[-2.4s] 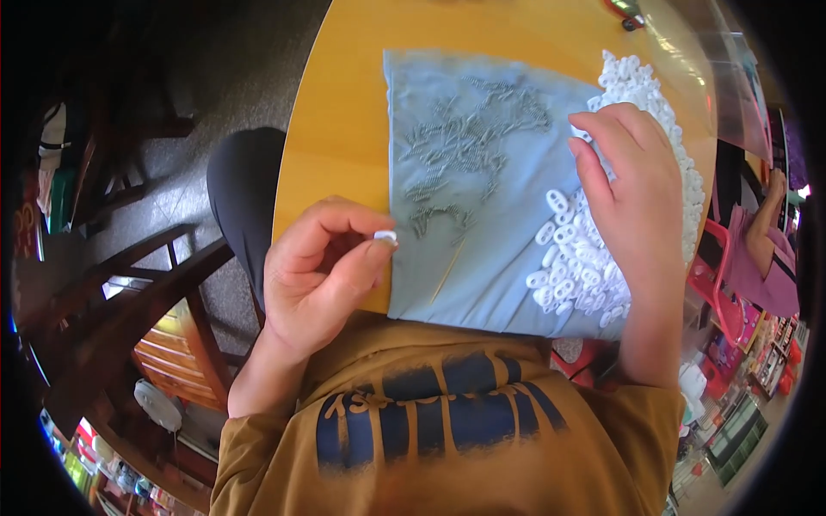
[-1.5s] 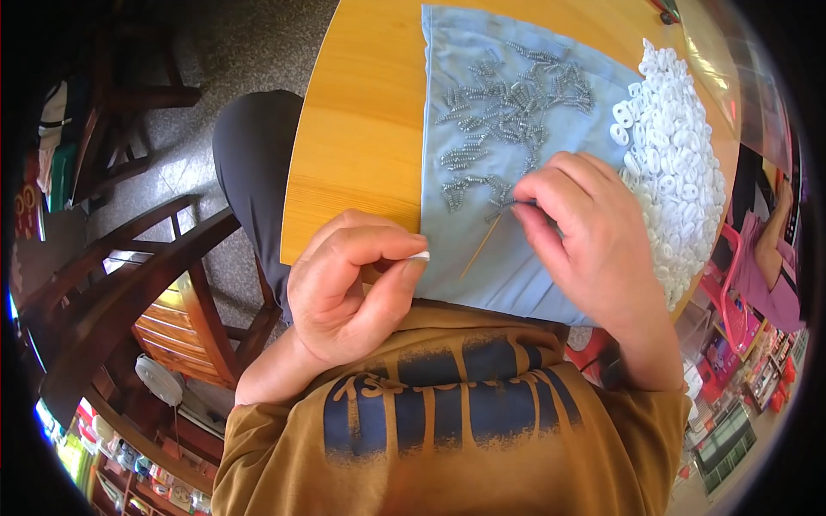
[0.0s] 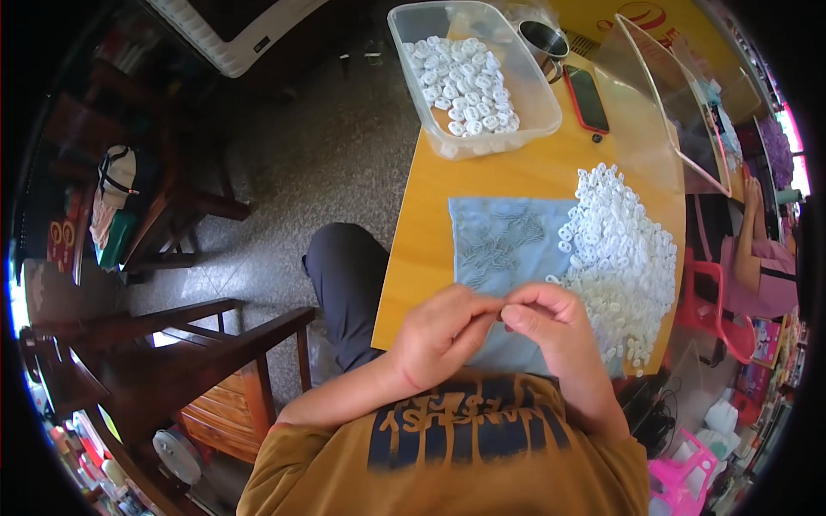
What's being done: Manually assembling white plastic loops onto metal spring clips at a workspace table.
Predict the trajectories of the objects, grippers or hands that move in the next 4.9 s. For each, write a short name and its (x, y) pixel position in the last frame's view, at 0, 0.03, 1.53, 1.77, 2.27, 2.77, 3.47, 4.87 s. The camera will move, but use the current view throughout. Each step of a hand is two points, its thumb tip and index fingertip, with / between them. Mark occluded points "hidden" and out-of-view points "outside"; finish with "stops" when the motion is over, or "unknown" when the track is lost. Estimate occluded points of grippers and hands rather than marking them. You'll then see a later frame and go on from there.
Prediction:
white plastic cord lock insert: hidden hidden (527, 299) (529, 305) (529, 312) (528, 310) (488, 315) (522, 292)
small metal spring: (499, 311) (498, 311) (534, 302) (535, 303) (538, 307) (541, 311) (500, 316) (535, 290)
left hand: (486, 316)/(497, 305) (484, 316)/(496, 303) (511, 308)/(520, 292) (512, 311)/(530, 292) (508, 317)/(530, 303) (514, 319)/(527, 298) (475, 323)/(483, 306) (508, 295)/(514, 276)
right hand: (507, 315)/(502, 312) (508, 311)/(503, 307) (532, 309)/(536, 297) (535, 310)/(539, 299) (531, 318)/(535, 307) (536, 322)/(546, 302) (501, 323)/(507, 312) (560, 289)/(539, 266)

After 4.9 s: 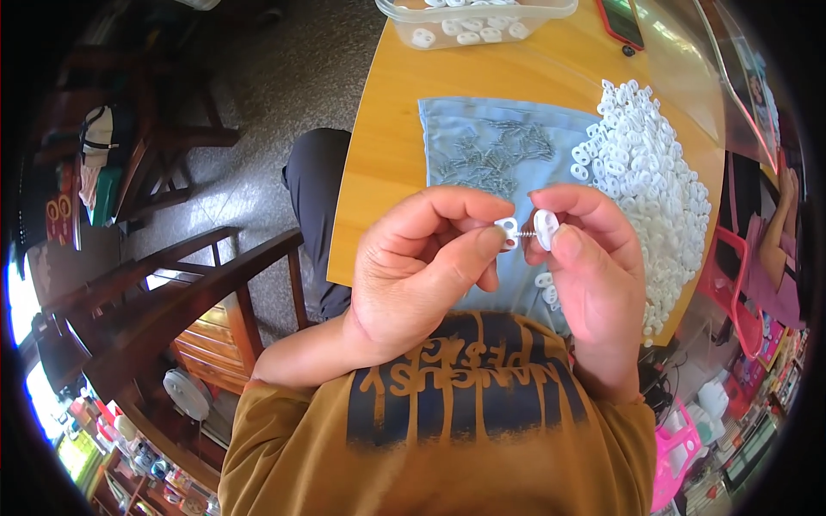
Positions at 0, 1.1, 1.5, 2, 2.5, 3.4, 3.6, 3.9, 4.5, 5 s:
white plastic cord lock insert: (507, 233) (519, 238) (529, 245) (541, 256) (539, 266) (530, 225) hidden hidden hidden hidden
white oval cord lock shell: (546, 230) (534, 229) (539, 232) (548, 244) (544, 259) (537, 220) hidden hidden hidden hidden
left hand: (485, 235)/(497, 208) (503, 252)/(514, 201) (507, 262)/(523, 206) (519, 277)/(531, 228) (520, 281)/(522, 258) (517, 227)/(523, 202) outside (525, 157)/(540, 126) (534, 343)/(524, 330) (546, 334)/(529, 326)
right hand: (563, 238)/(536, 198) (522, 260)/(527, 189) (531, 263)/(532, 187) (544, 275)/(539, 194) (545, 281)/(528, 221) (535, 277)/(576, 218) (477, 334)/(470, 328) (483, 363)/(497, 353) (466, 431)/(476, 414) (475, 434)/(478, 412)

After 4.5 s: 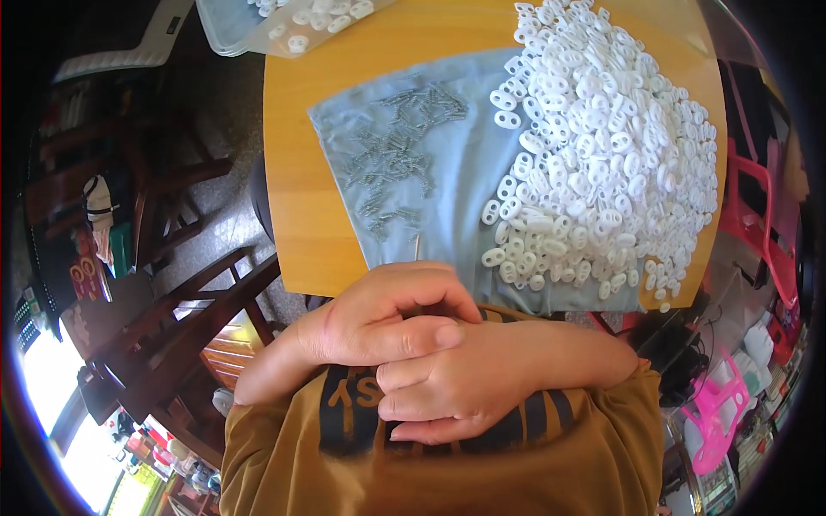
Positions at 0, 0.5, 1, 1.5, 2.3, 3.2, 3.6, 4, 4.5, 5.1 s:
small metal spring: hidden hidden hidden hidden hidden hidden hidden (417, 239) (408, 245) (389, 269)
left hand: (453, 341)/(468, 320) (473, 329)/(468, 316) (471, 281)/(472, 273) (499, 259)/(518, 244) (529, 253)/(526, 247) (387, 269)/(393, 247) (378, 273)/(388, 238) (375, 269)/(385, 236) (373, 261)/(374, 239) (387, 275)/(387, 263)
right hand: (402, 433)/(413, 415) (416, 436)/(422, 413) (429, 441)/(427, 414) (426, 437)/(429, 409) (428, 423)/(419, 402) (451, 240)/(447, 236) (440, 245)/(425, 237) (434, 242)/(427, 235) (429, 246)/(414, 241) (400, 269)/(404, 251)

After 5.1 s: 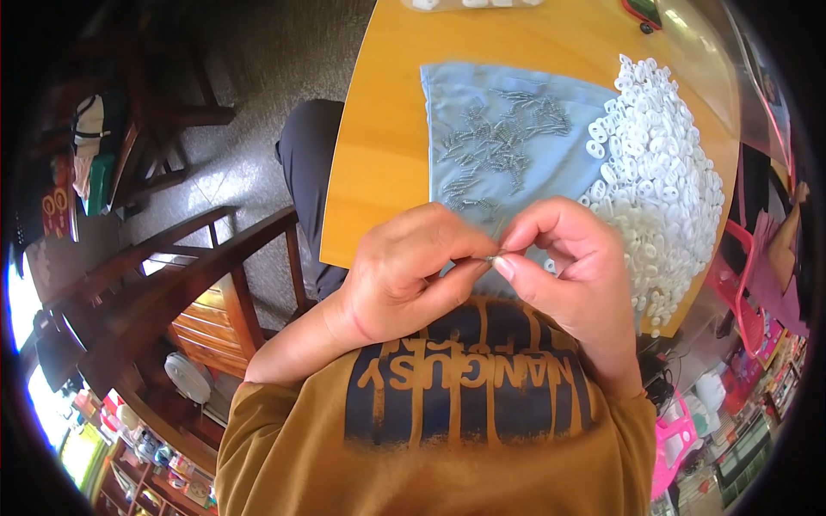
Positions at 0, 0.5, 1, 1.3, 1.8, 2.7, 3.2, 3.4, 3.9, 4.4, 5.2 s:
white plastic cord lock insert: hidden hidden hidden (522, 229) (523, 232) (518, 232) (518, 234) (517, 233) (485, 211) (469, 210) (517, 214)
small metal spring: (488, 259) (504, 251) (522, 242) (540, 236) (535, 240) (531, 241) (528, 241) (520, 235) (501, 221) (487, 218) (532, 226)
white oval cord lock shell: hidden hidden hidden hidden hidden hidden hidden hidden hidden (593, 156) (547, 219)
left hand: (474, 265)/(487, 253) (480, 269)/(498, 257) (494, 249)/(510, 233) (503, 240)/(521, 211) (508, 241)/(517, 220) (502, 243)/(506, 227) (503, 243)/(508, 231) (500, 242)/(505, 229) (472, 223)/(477, 205) (454, 216)/(455, 196) (497, 216)/(507, 201)
right hand: (503, 261)/(514, 245) (512, 272)/(515, 253) (539, 245)/(524, 235) (551, 243)/(544, 230) (547, 248)/(540, 236) (531, 244)/(535, 235) (528, 248)/(535, 240) (526, 248)/(532, 240) (600, 176)/(605, 162) (598, 169)/(600, 155) (548, 234)/(544, 193)

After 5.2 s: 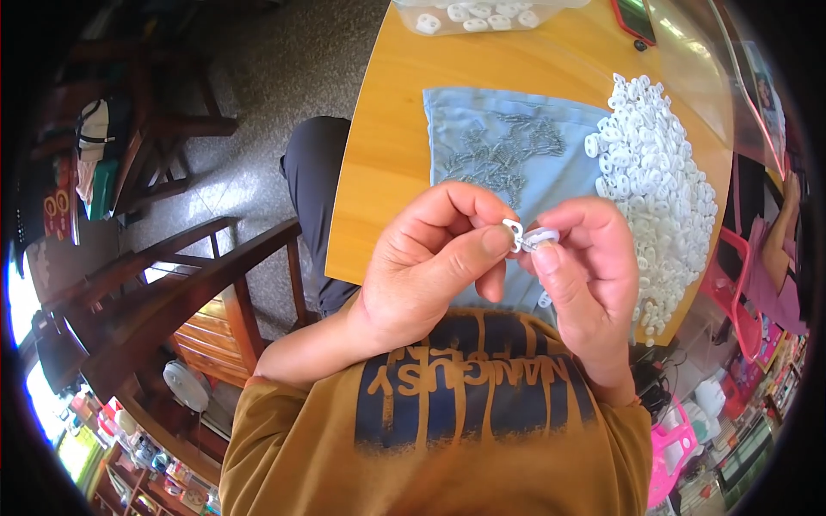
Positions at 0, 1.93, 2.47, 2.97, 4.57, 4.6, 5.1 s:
white plastic cord lock insert: (514, 233) (513, 238) (516, 243) (513, 245) (501, 257) (500, 257) (512, 259)
white oval cord lock shell: (541, 237) (535, 244) (539, 241) (542, 243) (527, 254) (523, 256) (529, 251)
left hand: (495, 235)/(504, 221) (498, 245)/(499, 228) (502, 254)/(511, 227) (503, 256)/(508, 231) (490, 277)/(505, 270) (490, 276)/(506, 271) (483, 265)/(509, 256)
right hand: (542, 251)/(539, 213) (543, 250)/(536, 211) (550, 253)/(553, 223) (547, 254)/(553, 228) (543, 265)/(536, 234) (541, 266)/(535, 234) (547, 252)/(536, 223)

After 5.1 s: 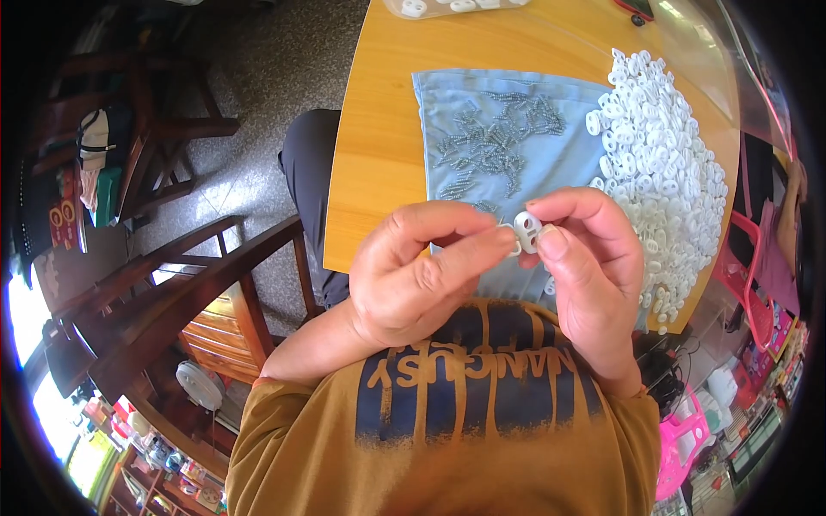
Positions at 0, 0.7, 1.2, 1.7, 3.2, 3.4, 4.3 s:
white plastic cord lock insert: (511, 243) (508, 253) (505, 260) (495, 250) (520, 248) (524, 254) (532, 261)
white oval cord lock shell: (528, 232) (518, 236) (518, 236) (511, 241) (526, 234) (531, 239) (537, 249)
left hand: (481, 250)/(506, 238) (490, 260)/(503, 258) (483, 263)/(500, 268) (484, 262)/(495, 263) (497, 262)/(509, 197) (500, 270)/(515, 204) (509, 275)/(526, 229)
right hand: (548, 233)/(534, 202) (527, 264)/(513, 213) (530, 258)/(516, 211) (518, 265)/(511, 217) (519, 267)/(526, 204) (523, 270)/(530, 207) (528, 277)/(529, 221)

